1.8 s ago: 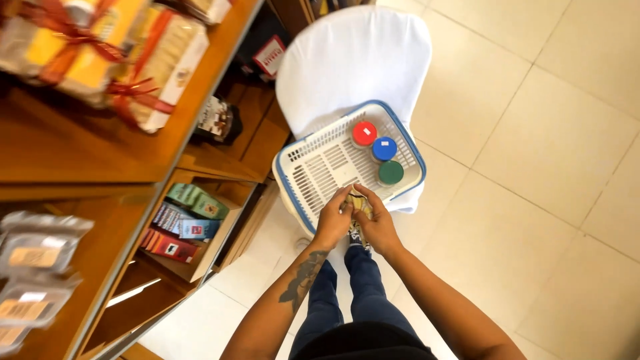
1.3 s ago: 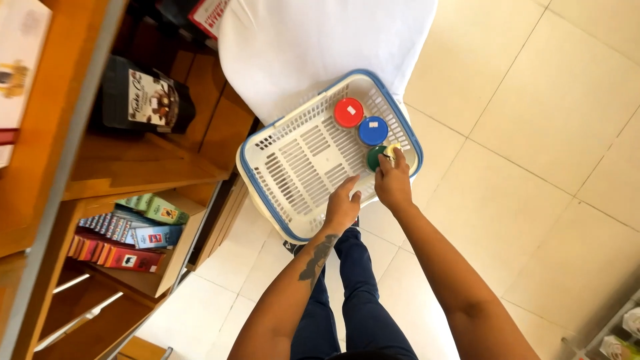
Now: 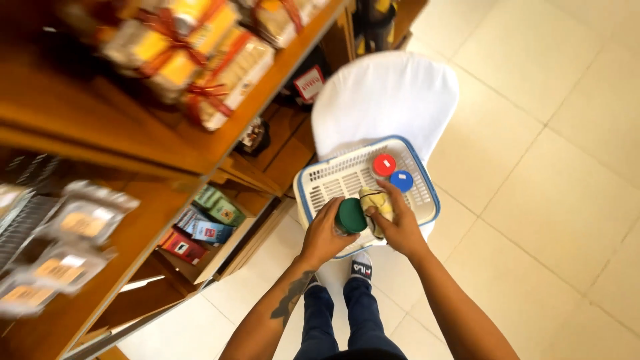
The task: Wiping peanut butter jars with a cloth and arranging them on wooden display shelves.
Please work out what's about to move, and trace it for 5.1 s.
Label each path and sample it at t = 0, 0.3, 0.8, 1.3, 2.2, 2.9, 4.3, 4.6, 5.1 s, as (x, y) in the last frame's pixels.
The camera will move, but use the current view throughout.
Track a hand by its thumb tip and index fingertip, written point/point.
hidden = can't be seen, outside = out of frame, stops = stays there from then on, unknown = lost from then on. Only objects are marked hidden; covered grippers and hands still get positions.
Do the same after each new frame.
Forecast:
yellow patterned cloth: (376, 207) (317, 240) (275, 280) hidden hidden hidden (318, 280) (363, 260) (387, 220)
green-lidded peanut butter jar: (350, 217) (313, 220) outside hidden hidden hidden hidden hidden hidden
left hand: (358, 237)/(345, 198) (323, 246)/(302, 200) outside/(61, 285) unknown
right hand: (368, 212)/(377, 181) (331, 259)/(303, 239) (241, 331)/(229, 239) unknown

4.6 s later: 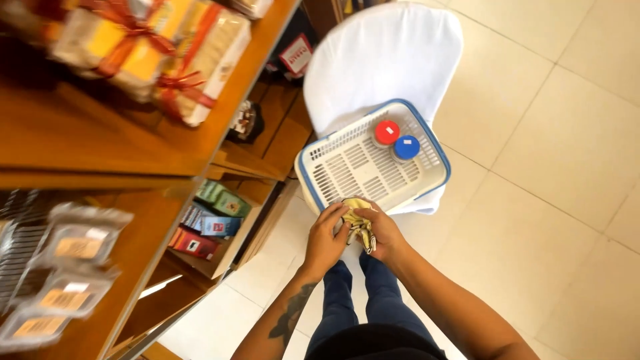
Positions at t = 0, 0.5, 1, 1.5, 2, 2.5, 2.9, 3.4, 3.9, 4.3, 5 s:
yellow patterned cloth: (359, 221) (381, 180) (396, 153) (390, 160) (348, 194) (248, 287) (157, 319) outside hidden hidden hidden
blue-lidded peanut butter jar: (405, 149) (405, 149) (394, 142) (385, 151) (333, 182) (257, 286) outside hidden hidden hidden hidden
left hand: (349, 223)/(349, 206) (376, 183)/(376, 169) (374, 183)/(374, 174) (368, 182)/(363, 166) (339, 204)/(320, 167) (286, 291)/(243, 242) outside outside unknown
right hand: (359, 211)/(361, 197) (386, 160)/(387, 165) (386, 155)/(405, 134) (377, 162)/(395, 142) (329, 203)/(339, 161) (251, 312)/(234, 284) (137, 323)/(102, 298) outside unknown

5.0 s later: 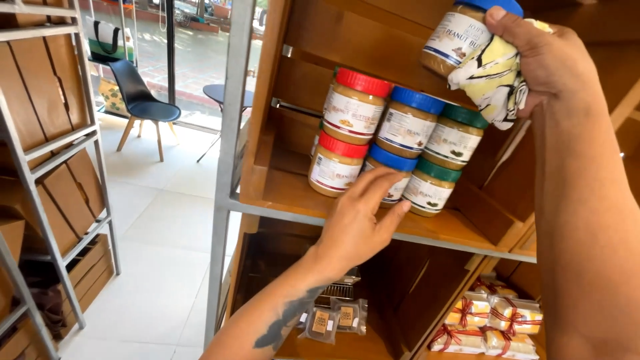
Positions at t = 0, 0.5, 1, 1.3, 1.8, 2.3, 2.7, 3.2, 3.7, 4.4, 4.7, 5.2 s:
yellow patterned cloth: (495, 78) (460, 79) (464, 87) (464, 93) (464, 94) (525, 165) outside outside outside outside outside outside
blue-lidded peanut butter jar: (466, 37) (429, 51) (436, 56) (436, 56) (436, 55) (426, 61) stops
left hand: (405, 204)/(403, 174) (406, 205)/(398, 168) (425, 105)/(415, 65) (403, 76)/(398, 43) (407, 73)/(411, 52) (413, 121)/(419, 82) outside/(452, 316) outside outside outside outside outside
right hand: (501, 16)/(500, 37) (445, 38)/(457, 50) (448, 47)/(457, 61) (457, 59)/(461, 69) (465, 57)/(460, 66) (546, 111)/(521, 100) (457, 327)/(436, 325) outside outside outside outside outside

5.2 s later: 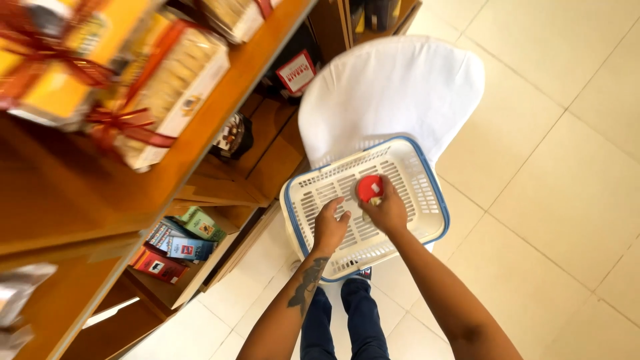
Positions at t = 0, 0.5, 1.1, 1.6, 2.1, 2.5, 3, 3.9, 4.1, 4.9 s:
yellow patterned cloth: (375, 202) (343, 262) outside hidden hidden hidden hidden hidden hidden hidden
red-lidded peanut butter jar: (371, 190) (322, 263) outside hidden hidden hidden hidden hidden hidden hidden
left hand: (348, 215)/(343, 200) (326, 302)/(304, 238) outside unknown
right hand: (359, 203)/(382, 175) (326, 280)/(334, 224) outside/(133, 353) unknown

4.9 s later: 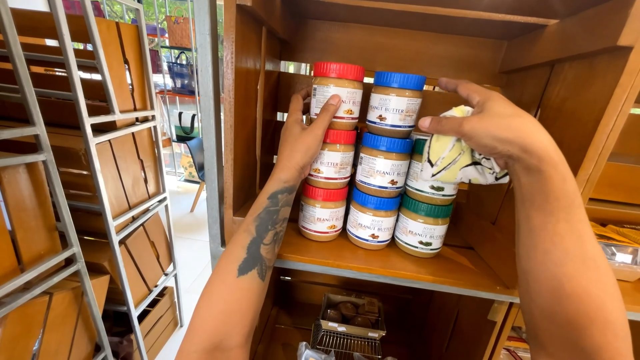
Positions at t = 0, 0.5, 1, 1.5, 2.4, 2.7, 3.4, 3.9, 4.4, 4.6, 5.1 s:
yellow patterned cloth: (460, 152) (490, 169) (435, 122) (434, 124) (469, 248) (470, 249) (470, 250) (498, 237) (407, 262) (315, 291) outside
red-lidded peanut butter jar: (336, 95) (338, 94) (338, 95) (337, 95) (342, 108) (342, 108) (342, 108) (342, 108) (342, 108) (342, 108) hidden
left hand: (335, 103)/(313, 88) (332, 100)/(315, 91) (331, 109)/(320, 99) (329, 109)/(324, 104) (326, 220)/(311, 163) (329, 221)/(311, 165) (325, 219)/(308, 165) (328, 216)/(296, 161) (324, 318)/(311, 278) (295, 323)/(306, 295) (271, 357)/(285, 332)
right hand: (427, 128)/(443, 86) (474, 129)/(483, 111) (402, 92)/(418, 75) (404, 92)/(421, 75) (440, 228)/(461, 196) (442, 230)/(461, 195) (443, 230)/(464, 192) (489, 216)/(521, 216) (391, 273)/(408, 258) (303, 322)/(304, 292) outside

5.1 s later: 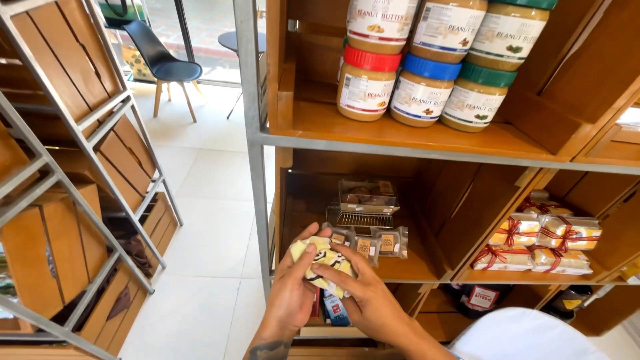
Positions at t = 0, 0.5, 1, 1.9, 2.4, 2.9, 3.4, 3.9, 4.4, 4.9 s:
yellow patterned cloth: (322, 264) (393, 187) (406, 129) (452, 148) (390, 200) (416, 161) (332, 267) (364, 289) (382, 266) (406, 266)
left hand: (310, 248)/(317, 226) (369, 200)/(353, 150) (377, 154)/(384, 124) (410, 194)/(394, 161) (395, 201)/(388, 186) (388, 178)/(391, 146) (317, 266)/(319, 257) (323, 272)/(342, 269) (338, 259)/(349, 261) (350, 260)/(358, 263)
right hand: (347, 296)/(316, 270) (413, 218)/(393, 192) (412, 166)/(396, 129) (437, 193)/(441, 153) (392, 227)/(400, 198) (406, 186)/(418, 162) (341, 291)/(339, 263) (375, 307)/(370, 285) (394, 280)/(382, 264) (419, 279)/(409, 263)

